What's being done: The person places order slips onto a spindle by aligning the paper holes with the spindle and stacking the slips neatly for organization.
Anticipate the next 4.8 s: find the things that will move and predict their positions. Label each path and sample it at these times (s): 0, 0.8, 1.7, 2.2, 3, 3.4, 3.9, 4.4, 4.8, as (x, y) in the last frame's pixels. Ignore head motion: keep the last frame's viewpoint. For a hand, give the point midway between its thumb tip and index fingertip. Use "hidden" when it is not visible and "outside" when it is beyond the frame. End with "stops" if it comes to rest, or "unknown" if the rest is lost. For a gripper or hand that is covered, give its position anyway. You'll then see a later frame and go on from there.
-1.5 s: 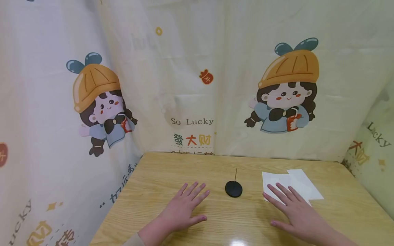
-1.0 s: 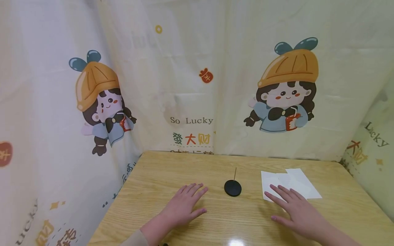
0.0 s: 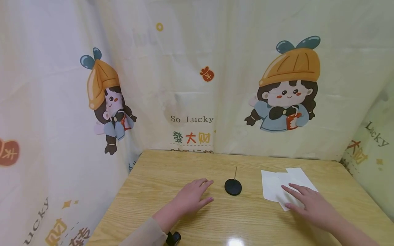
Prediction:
left hand: (213, 192) (216, 187) (220, 185) (224, 184) (228, 187) unknown
right hand: (285, 198) (303, 194) (309, 190) stops

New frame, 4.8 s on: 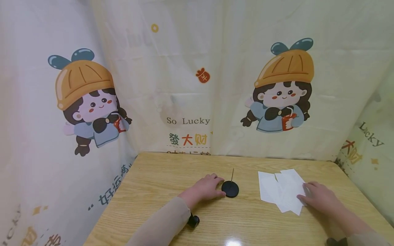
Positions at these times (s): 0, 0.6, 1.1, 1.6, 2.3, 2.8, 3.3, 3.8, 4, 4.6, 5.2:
white paper order slip: (291, 194) (292, 193) (291, 194) (293, 194) (295, 197) (297, 195) (295, 193) (292, 189) (289, 189) (272, 187) (260, 186)
right hand: (304, 193) (302, 194) (303, 193) (300, 192) (303, 190) (306, 185) (304, 185) (300, 181) (297, 180) (279, 178) (266, 176)

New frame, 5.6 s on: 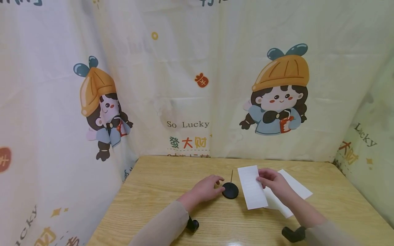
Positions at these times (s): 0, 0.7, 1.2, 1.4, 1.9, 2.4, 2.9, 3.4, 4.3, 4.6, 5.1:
white paper order slip: (252, 187) (246, 185) (245, 184) (244, 185) stops
left hand: (225, 187) (230, 172) stops
right hand: (257, 177) (252, 175) (249, 174) (249, 175) (248, 175) (248, 174) (247, 174) (247, 174) (251, 192) (251, 196) (251, 198)

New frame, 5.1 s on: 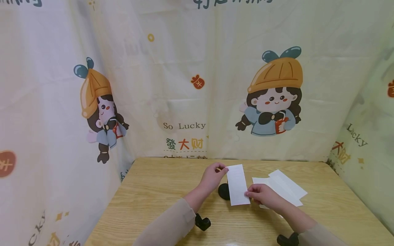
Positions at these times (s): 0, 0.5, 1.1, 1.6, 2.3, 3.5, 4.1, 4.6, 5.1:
white paper order slip: (238, 184) (238, 190) (238, 197) (238, 201) stops
white paper order slip: (262, 182) (262, 182) (262, 182) (262, 182) (262, 182) (262, 182) (262, 182) (264, 190) (264, 190)
left hand: (228, 171) (227, 176) (226, 183) (225, 189) (224, 192) stops
right hand: (247, 198) (247, 203) (250, 210) (250, 214) (251, 217) (272, 191) (269, 185) stops

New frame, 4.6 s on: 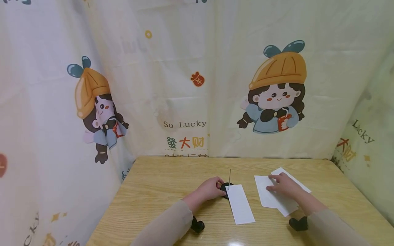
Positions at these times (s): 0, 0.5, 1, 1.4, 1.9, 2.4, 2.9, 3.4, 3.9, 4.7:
white paper order slip: (265, 191) (266, 191) (266, 191) (268, 191) (268, 191) (266, 191) (266, 190) (261, 190) (258, 190) (250, 189)
left hand: (225, 192) (225, 192) (225, 191) (225, 192) (225, 192) (225, 193) (225, 193) (224, 189) (223, 184) (229, 171)
right hand: (270, 184) (270, 186) (269, 184) (271, 182) (272, 182) (271, 180) (269, 178) (264, 176) (261, 174) (252, 173)

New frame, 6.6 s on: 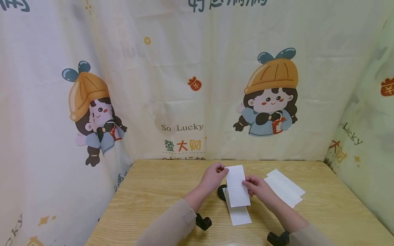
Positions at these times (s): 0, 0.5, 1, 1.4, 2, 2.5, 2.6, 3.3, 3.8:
white paper order slip: (238, 186) (238, 186) (237, 186) (237, 186) (237, 187) (237, 188) (238, 189) (238, 193) (237, 197)
right hand: (243, 184) (243, 186) (243, 187) (244, 191) (245, 193) (245, 194) (245, 196) (246, 201) (247, 206)

